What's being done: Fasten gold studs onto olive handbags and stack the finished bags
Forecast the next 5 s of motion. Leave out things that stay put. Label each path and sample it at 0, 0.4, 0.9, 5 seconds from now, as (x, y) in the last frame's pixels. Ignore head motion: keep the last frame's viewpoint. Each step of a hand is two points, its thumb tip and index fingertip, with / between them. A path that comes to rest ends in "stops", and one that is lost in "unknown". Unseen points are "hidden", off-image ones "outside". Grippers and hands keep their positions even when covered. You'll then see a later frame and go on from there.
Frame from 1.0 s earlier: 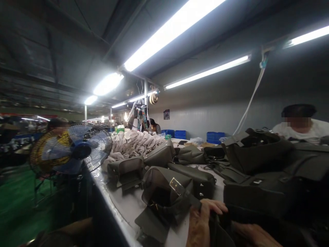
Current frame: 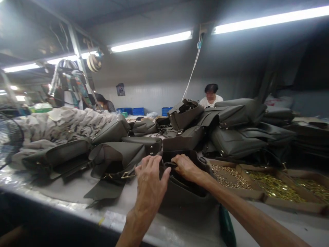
olive handbag: (182, 181) (183, 188) (187, 187) (179, 152)
left hand: (165, 166)/(164, 160) (160, 172)/(163, 171) (166, 180)/(167, 188) (164, 165)/(168, 163)
right hand: (175, 167)/(174, 168) (191, 180)/(187, 174) (185, 166)/(186, 162) unknown

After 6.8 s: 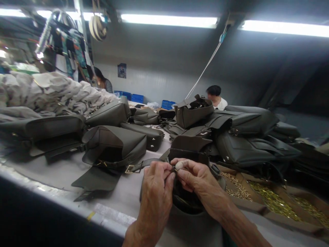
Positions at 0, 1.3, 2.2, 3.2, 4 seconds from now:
olive handbag: (189, 200) (199, 198) (200, 193) (197, 192) (198, 192)
gold stud: (174, 169) (171, 175) (176, 178) (165, 182) (165, 179)
left hand: (169, 173)/(172, 171) (158, 193)/(157, 179) (161, 175)/(160, 179) (160, 171)/(162, 174) (163, 172)/(165, 171)
right hand: (176, 169)/(176, 172) (172, 176)/(172, 177) (177, 174)/(178, 176) (167, 182)/(167, 186) (165, 180)/(170, 186)

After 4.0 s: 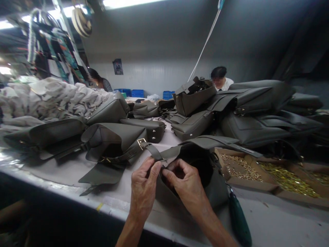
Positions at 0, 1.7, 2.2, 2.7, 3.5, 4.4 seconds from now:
olive handbag: (198, 178) (194, 176) (191, 196) (197, 226) (208, 219) (212, 228)
green-handled screwdriver: (238, 217) (241, 211) hidden hidden (240, 186) (253, 194)
left hand: (160, 162)/(163, 160) (161, 157)/(159, 155) (155, 142)/(154, 144) (196, 167)/(194, 174) (200, 161)/(194, 173) (206, 177)/(209, 176)
right hand: (162, 169)/(168, 175) (232, 209)/(230, 193) unknown

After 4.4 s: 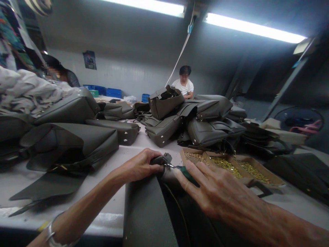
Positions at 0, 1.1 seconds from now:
olive handbag: (164, 209) (148, 189)
green-handled screwdriver: (186, 174) (236, 142)
left hand: (164, 169)/(167, 169) (138, 144)/(142, 141)
right hand: (196, 180)/(178, 170) (223, 147)/(216, 138)

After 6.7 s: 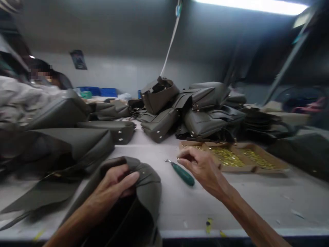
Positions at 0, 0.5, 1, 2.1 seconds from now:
olive handbag: (126, 206) (115, 223) (110, 221) (113, 218)
gold stud: (178, 159) (141, 174) (135, 177) (130, 172)
right hand: (177, 159)/(177, 160) (143, 175)/(143, 178) (139, 176)/(138, 180) (131, 168)/(141, 175)

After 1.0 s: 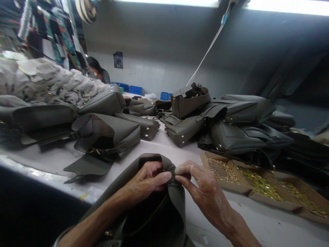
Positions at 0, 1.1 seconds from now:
gold stud: (174, 176) (169, 169)
right hand: (177, 175)/(177, 179) (170, 166)/(178, 176)

